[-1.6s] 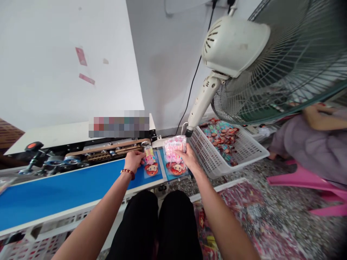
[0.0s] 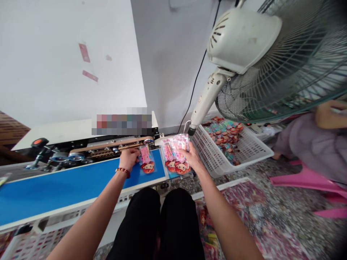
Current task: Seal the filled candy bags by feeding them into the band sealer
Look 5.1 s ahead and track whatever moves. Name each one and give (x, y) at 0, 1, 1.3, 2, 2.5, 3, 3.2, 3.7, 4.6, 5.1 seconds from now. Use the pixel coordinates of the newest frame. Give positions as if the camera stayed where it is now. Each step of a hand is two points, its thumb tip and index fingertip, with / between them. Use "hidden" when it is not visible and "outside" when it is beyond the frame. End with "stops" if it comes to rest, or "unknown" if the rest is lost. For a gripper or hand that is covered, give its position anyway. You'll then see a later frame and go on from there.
candy bag with cartoon girl: (146, 160) (49, 183) (49, 183) hidden hidden hidden hidden hidden hidden hidden
candy bag with cartoon girl: hidden (145, 161) (119, 167) (119, 167) hidden hidden hidden hidden hidden hidden
candy bag with cartoon girl: hidden hidden hidden (152, 158) (48, 185) (48, 185) (48, 185) hidden hidden hidden
candy bag with cartoon girl: hidden hidden hidden hidden hidden (162, 157) (148, 159) (102, 173) (102, 173) hidden
left hand: (139, 153)/(139, 153) (138, 153)/(137, 155) (159, 153)/(159, 156) (145, 151)/(146, 153) (161, 151)/(162, 153) (155, 149)/(154, 153) (141, 152)/(140, 155) (168, 149)/(170, 152) (167, 150)/(167, 150) (163, 148)/(162, 150)

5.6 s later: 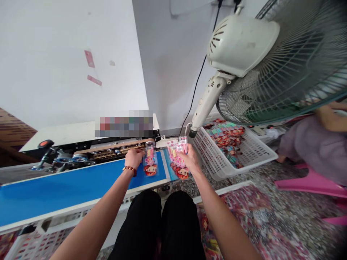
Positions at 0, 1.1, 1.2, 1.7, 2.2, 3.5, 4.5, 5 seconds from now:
candy bag with cartoon girl: (150, 160) (55, 183) (55, 183) hidden hidden hidden hidden hidden
candy bag with cartoon girl: hidden hidden hidden hidden (160, 159) (36, 192) hidden hidden
candy bag with cartoon girl: hidden hidden hidden hidden hidden hidden (172, 159) (159, 160)
left hand: (144, 153)/(144, 155) (168, 152)/(169, 153) (168, 152)/(168, 153) (170, 154)/(170, 155) (155, 151)/(155, 155) (164, 147)/(164, 149) (168, 147)/(164, 149) (155, 152)/(153, 152)

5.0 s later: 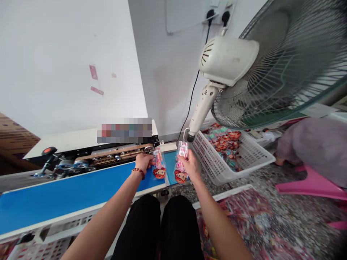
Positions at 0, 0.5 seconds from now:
candy bag with cartoon girl: (158, 164) (123, 173)
right hand: (179, 156)/(181, 154) (171, 154)/(175, 153)

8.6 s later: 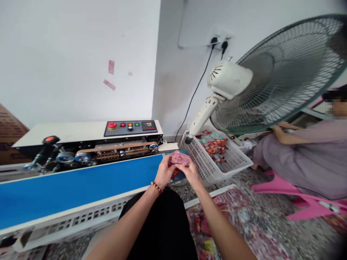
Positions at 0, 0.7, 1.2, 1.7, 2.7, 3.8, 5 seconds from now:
candy bag with cartoon girl: hidden hidden hidden hidden (154, 161) (54, 185) hidden
candy bag with cartoon girl: hidden hidden hidden hidden hidden (150, 164) (39, 185)
left hand: (176, 163)/(176, 154) (180, 156)/(179, 150) (181, 153)/(178, 153) (175, 152)/(171, 155) (150, 156)/(149, 158) (145, 155)/(144, 156) (152, 156)/(151, 158)

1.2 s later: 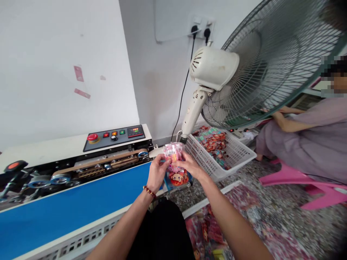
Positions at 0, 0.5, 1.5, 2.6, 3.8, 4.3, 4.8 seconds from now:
stack of pink candy bags: (176, 164) (172, 166) (173, 167) (169, 166) stops
candy bag with cartoon girl: hidden hidden (145, 171) (14, 224) hidden hidden hidden
candy bag with cartoon girl: hidden hidden hidden (139, 176) outside hidden hidden
left hand: (172, 159)/(169, 159) (167, 158)/(163, 162) (140, 166)/(139, 168) (134, 166)/(133, 166) (141, 166)/(141, 169) (156, 162)/(157, 166) unknown
right hand: (172, 163)/(171, 154) (169, 160)/(168, 154) (167, 162)/(168, 155) (164, 158)/(166, 153) stops

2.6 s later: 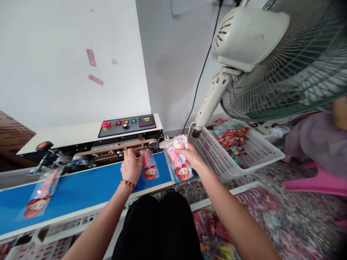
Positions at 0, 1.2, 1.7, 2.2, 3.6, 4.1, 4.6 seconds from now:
candy bag with cartoon girl: (149, 165) (21, 197) hidden hidden hidden hidden hidden
candy bag with cartoon girl: hidden hidden hidden hidden (156, 160) (142, 164) hidden
left hand: (144, 155)/(143, 155) (151, 155)/(151, 158) (166, 153)/(167, 157) unknown

